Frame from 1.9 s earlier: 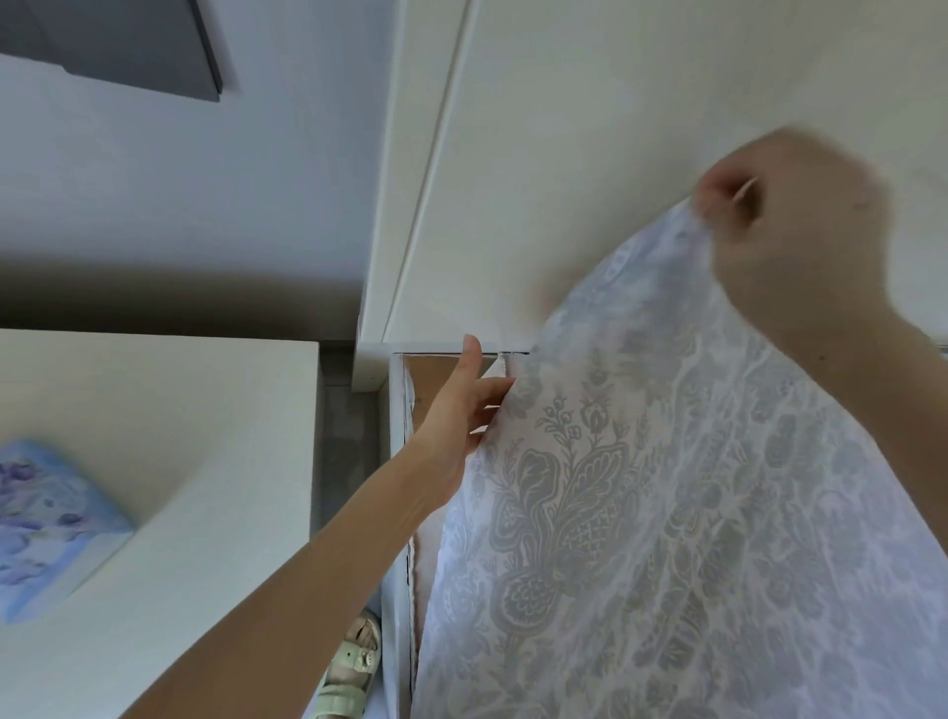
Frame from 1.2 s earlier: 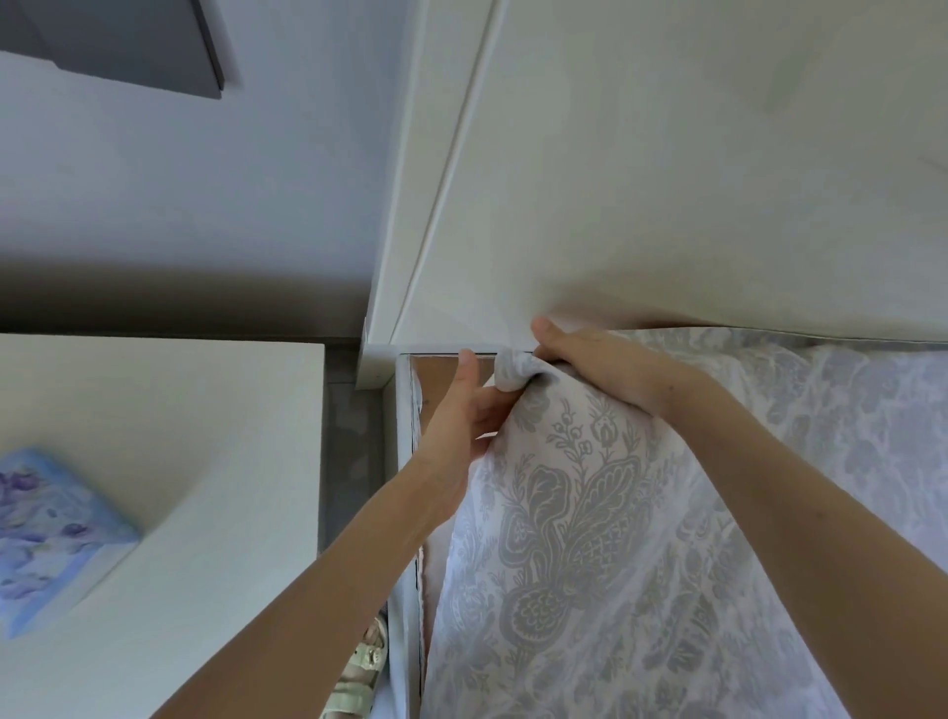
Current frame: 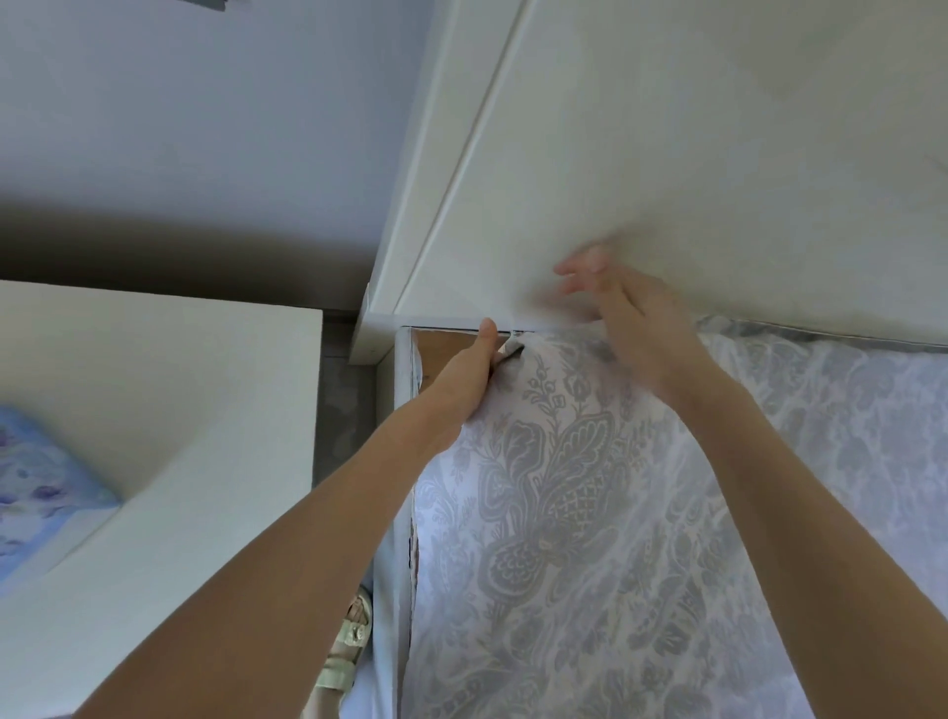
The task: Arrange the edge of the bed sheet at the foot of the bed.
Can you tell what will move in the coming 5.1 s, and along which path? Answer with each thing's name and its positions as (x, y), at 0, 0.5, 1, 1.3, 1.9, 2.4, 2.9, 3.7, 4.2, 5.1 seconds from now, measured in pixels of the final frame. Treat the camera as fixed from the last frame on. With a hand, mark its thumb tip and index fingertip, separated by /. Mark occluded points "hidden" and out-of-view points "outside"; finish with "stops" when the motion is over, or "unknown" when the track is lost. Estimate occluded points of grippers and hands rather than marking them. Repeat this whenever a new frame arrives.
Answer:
grey-white floral bed sheet: (659, 526) (607, 533) (594, 524) (568, 498) (552, 479) (580, 452) (677, 488) (706, 475) (729, 443) (754, 437)
left hand: (491, 319)/(531, 362) (371, 331)/(420, 353) (449, 397)/(484, 421) (417, 372)/(421, 375) (447, 333)/(450, 344) (381, 326)/(406, 345) (507, 359)/(506, 364) (659, 353)/(629, 352) (734, 363)/(724, 351) (749, 367)/(742, 344)
right hand: (587, 250)/(547, 274) (490, 291)/(492, 334) (473, 287)/(482, 331) (450, 288)/(458, 332) (469, 286)/(472, 315) (449, 323)/(454, 322) (576, 334)/(556, 336) (704, 333)/(690, 334) (764, 343)/(758, 346) (807, 345)/(790, 355)

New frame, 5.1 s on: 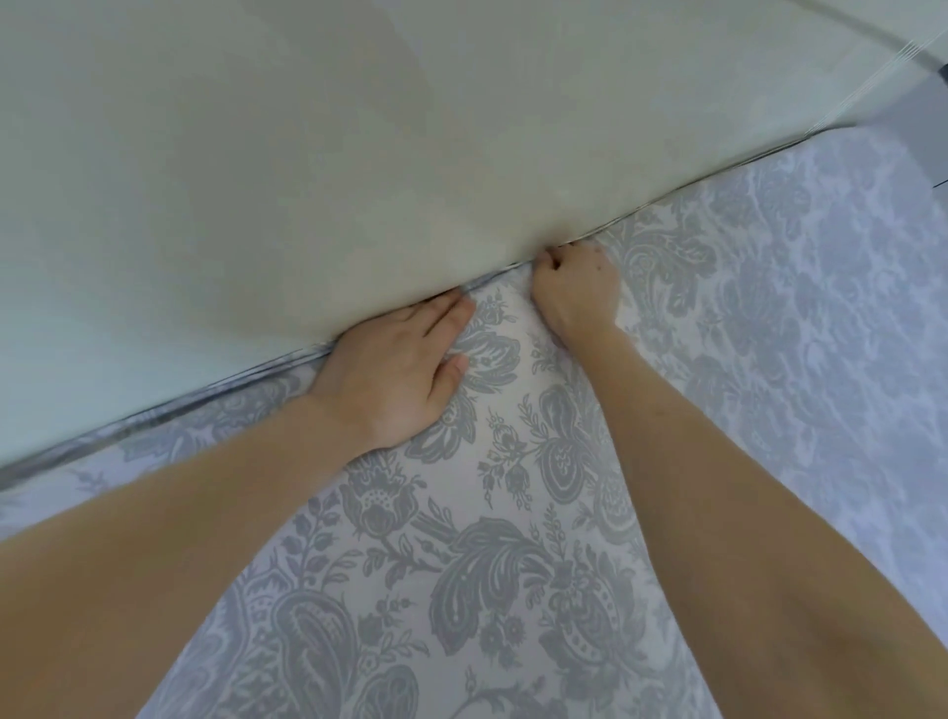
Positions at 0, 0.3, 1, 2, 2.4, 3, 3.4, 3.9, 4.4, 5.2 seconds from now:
grey-white floral bed sheet: (548, 460) (506, 509) outside hidden outside hidden hidden hidden hidden outside
left hand: (462, 353)/(453, 305) (468, 345)/(456, 290) outside unknown
right hand: (558, 252)/(548, 279) (460, 285)/(458, 302) outside unknown

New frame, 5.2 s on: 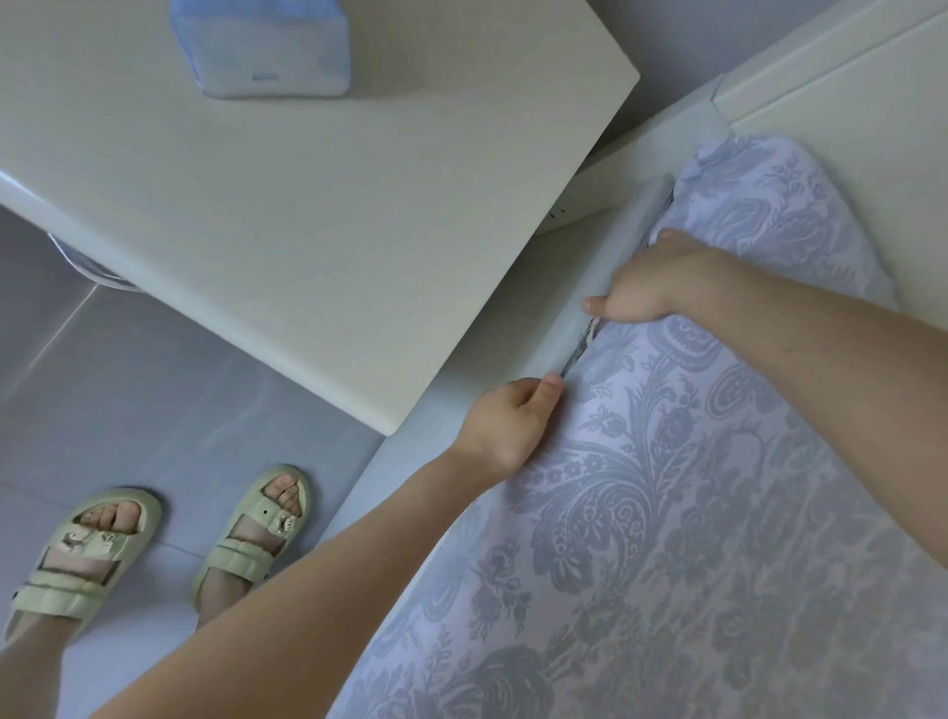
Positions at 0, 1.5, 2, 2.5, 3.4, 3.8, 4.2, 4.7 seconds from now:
grey-white floral bed sheet: (696, 489) outside outside outside outside outside outside outside
left hand: (550, 367)/(555, 411) outside outside outside outside outside outside outside
right hand: (579, 292)/(610, 283) outside outside outside outside outside outside outside

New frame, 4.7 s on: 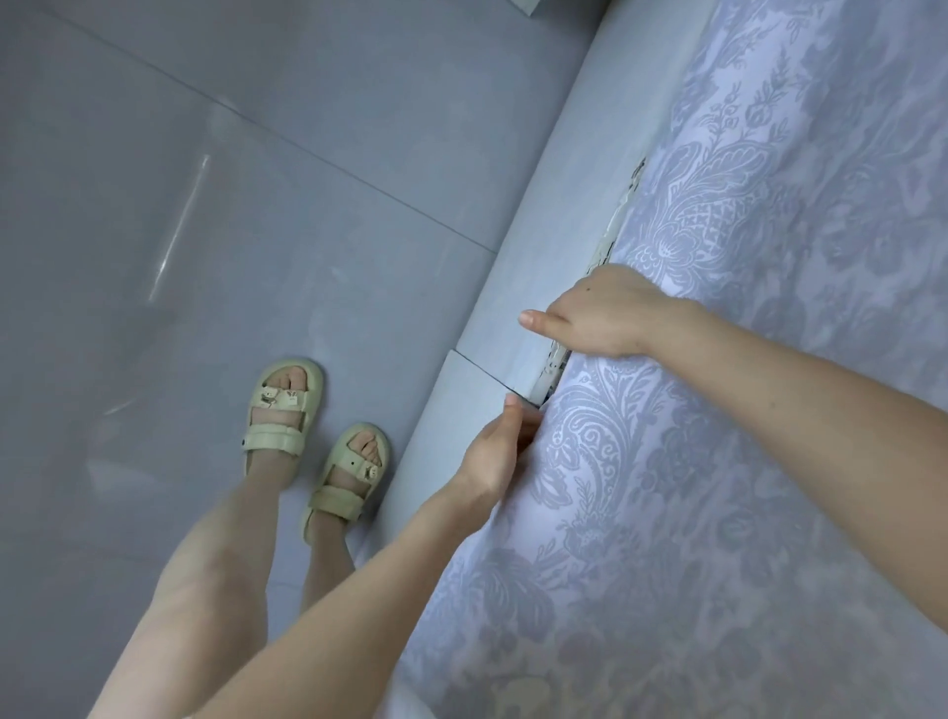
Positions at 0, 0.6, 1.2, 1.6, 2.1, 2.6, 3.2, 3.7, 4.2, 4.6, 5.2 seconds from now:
grey-white floral bed sheet: (733, 430) (682, 510) (622, 640) (612, 673) (640, 618) (635, 641) outside outside outside outside outside
left hand: (513, 391)/(564, 423) (448, 499)/(489, 513) (443, 548)/(487, 572) (465, 591)/(502, 588) (395, 608)/(436, 651) (390, 627)/(430, 635) outside outside outside outside outside
right hand: (518, 308)/(583, 334) (471, 407)/(503, 397) (414, 547)/(471, 540) (422, 564)/(494, 569) (402, 540)/(456, 541) (436, 548)/(460, 538) outside outside outside/(403, 670) outside outside

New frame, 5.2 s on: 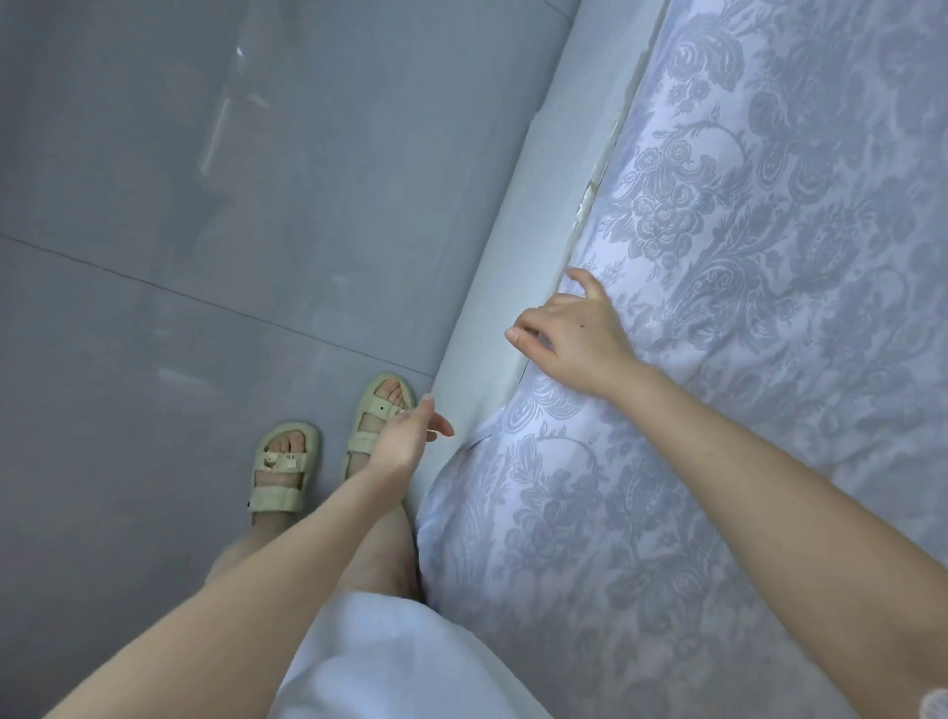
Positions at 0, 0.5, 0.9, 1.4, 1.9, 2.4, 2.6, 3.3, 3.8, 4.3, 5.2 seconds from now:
grey-white floral bed sheet: (733, 371) (608, 524) (584, 565) (590, 567) (603, 567) (591, 634) (581, 666) outside outside outside outside
left hand: (427, 397)/(452, 433) (410, 497)/(435, 549) (394, 514)/(430, 555) (424, 509)/(470, 518) (447, 483)/(496, 520) (322, 601)/(353, 624) (320, 650)/(347, 672) outside outside outside outside
right hand: (511, 321)/(530, 339) (433, 459)/(479, 457) (418, 486)/(483, 526) (418, 500)/(477, 519) (442, 469)/(491, 448) (399, 612)/(430, 582) (392, 684)/(423, 653) outside outside outside outside

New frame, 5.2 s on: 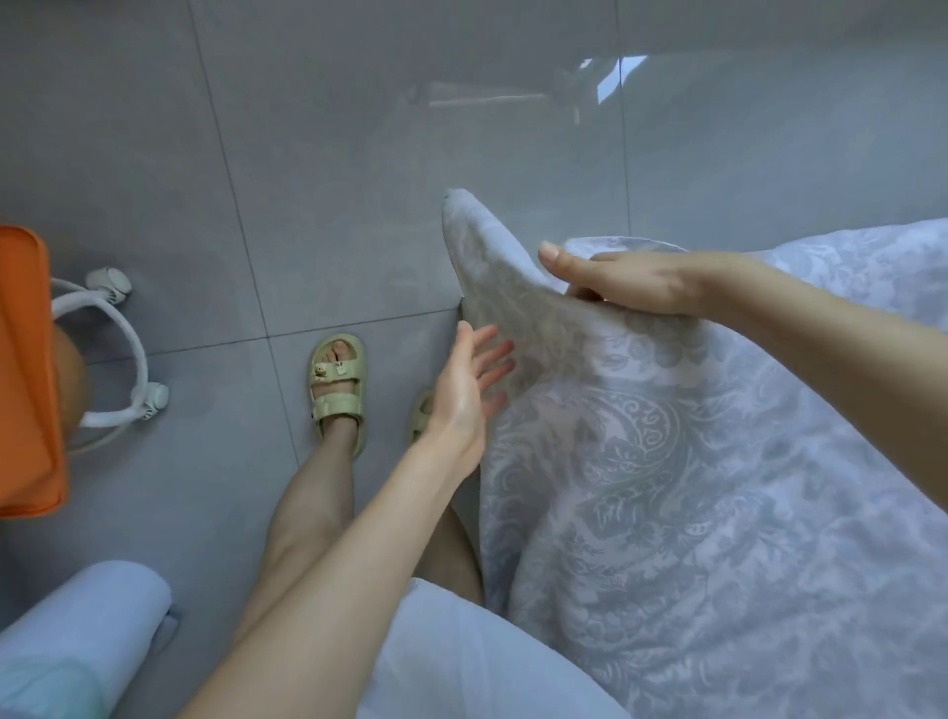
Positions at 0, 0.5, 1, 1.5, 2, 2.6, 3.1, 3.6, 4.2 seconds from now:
grey-white floral bed sheet: (718, 482) (780, 462) (827, 476) (784, 445) (771, 427) (788, 419) (735, 430) (741, 426) (725, 448)
left hand: (468, 322)/(505, 324) (622, 289)/(667, 315) (694, 323)/(716, 338) (622, 209)/(662, 271) (639, 233)/(661, 332) (667, 237)/(694, 345) (534, 193)/(574, 239) (573, 254)/(601, 304) (469, 386)/(507, 402)
right hand: (533, 249)/(566, 338) (761, 87)/(654, 200) (691, 296)/(755, 341) (656, 238)/(683, 303) (679, 199)/(658, 247) (715, 185)/(683, 249) (621, 228)/(652, 306) (591, 254)/(632, 323) (569, 232)/(566, 276)

